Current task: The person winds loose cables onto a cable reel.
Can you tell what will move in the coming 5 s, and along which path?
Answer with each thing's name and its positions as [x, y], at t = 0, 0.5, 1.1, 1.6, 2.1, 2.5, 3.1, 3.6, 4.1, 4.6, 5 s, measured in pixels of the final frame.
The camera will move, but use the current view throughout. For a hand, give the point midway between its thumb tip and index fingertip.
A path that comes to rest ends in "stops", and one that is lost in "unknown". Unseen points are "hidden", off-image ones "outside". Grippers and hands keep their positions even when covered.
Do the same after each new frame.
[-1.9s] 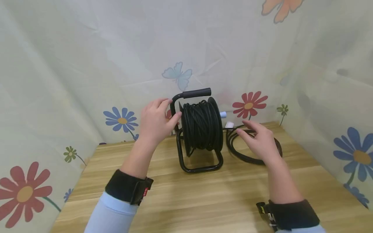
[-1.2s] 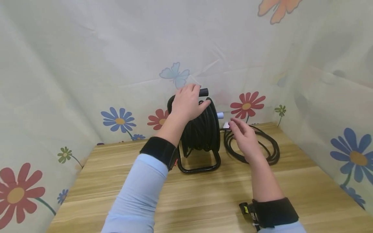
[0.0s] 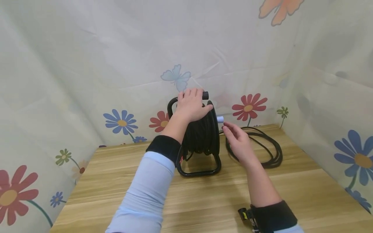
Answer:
black cable reel: [198, 134] [191, 138] [185, 141] [177, 142] [170, 146] [164, 149] [160, 151] [161, 151] [162, 151] [160, 150] [157, 147]
left hand: [209, 99] [206, 103] [200, 103] [190, 109] [178, 113] [171, 117] [165, 119] [171, 113] [165, 111] [162, 113] [159, 109]
right hand: [226, 125] [220, 127] [214, 128] [203, 129] [194, 133] [186, 136] [184, 138] [196, 132] [203, 130] [199, 133] [194, 131]

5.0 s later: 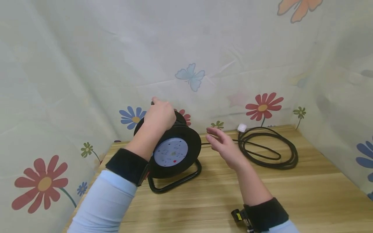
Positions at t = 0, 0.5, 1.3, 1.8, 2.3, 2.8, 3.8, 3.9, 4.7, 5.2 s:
black cable reel: [171, 148] [166, 149] [155, 154] [148, 154] stops
left hand: [173, 110] [165, 114] [152, 118] [145, 119] [145, 118] [145, 117] [145, 120] [145, 121] [145, 118] [145, 116]
right hand: [209, 132] [203, 135] [190, 142] [182, 143] [185, 138] [198, 132] [230, 148] [233, 149] [244, 159] [253, 163]

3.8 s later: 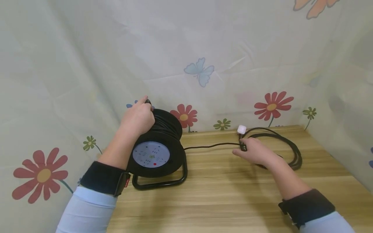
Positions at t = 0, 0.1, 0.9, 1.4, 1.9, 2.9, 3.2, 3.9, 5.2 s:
black cable with white plug: [270, 148] [271, 148] [270, 148] [272, 149] [279, 152] [284, 155] stops
left hand: [154, 112] [154, 112] [154, 110] [154, 108] [155, 109] [158, 103] [153, 106] [123, 137] [127, 152]
right hand: [238, 145] [240, 146] [251, 157] [259, 162] [278, 169] [287, 167] [273, 150] [214, 145] [188, 155]

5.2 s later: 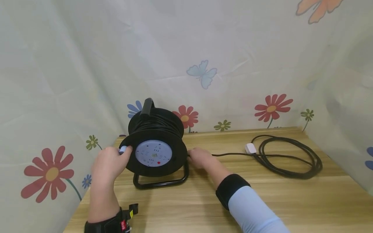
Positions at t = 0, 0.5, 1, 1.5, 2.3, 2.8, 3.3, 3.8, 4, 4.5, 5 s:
black cable with white plug: [284, 156] [285, 156] [286, 157] [286, 156] [286, 158] [283, 159] [279, 161] [275, 161] stops
left hand: [130, 154] [130, 153] [130, 154] [130, 153] [136, 147] [146, 144] [163, 142] [178, 145] stops
right hand: [190, 156] [204, 148] [234, 141] [234, 141] [222, 147] [215, 147] [206, 148] [194, 151] [194, 151] [196, 152] [215, 147]

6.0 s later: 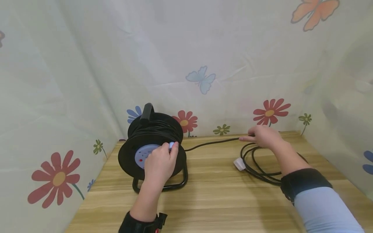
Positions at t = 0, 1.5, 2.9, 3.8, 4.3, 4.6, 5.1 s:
left hand: [177, 149] [183, 157] [179, 178] [163, 184] stops
right hand: [247, 141] [237, 147] [211, 153] [195, 159] [196, 159] [203, 157] [216, 152]

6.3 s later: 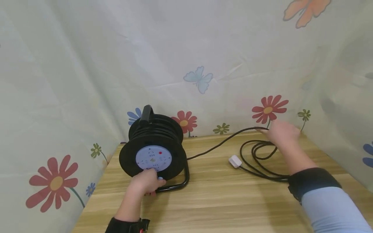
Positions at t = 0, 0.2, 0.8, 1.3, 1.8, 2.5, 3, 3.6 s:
left hand: [165, 184] [165, 184] [164, 184] [162, 184] [161, 183] [156, 183] [148, 182] [139, 180]
right hand: [263, 132] [270, 134] [272, 130] [268, 132] [269, 135] [267, 138] [255, 137] [248, 141]

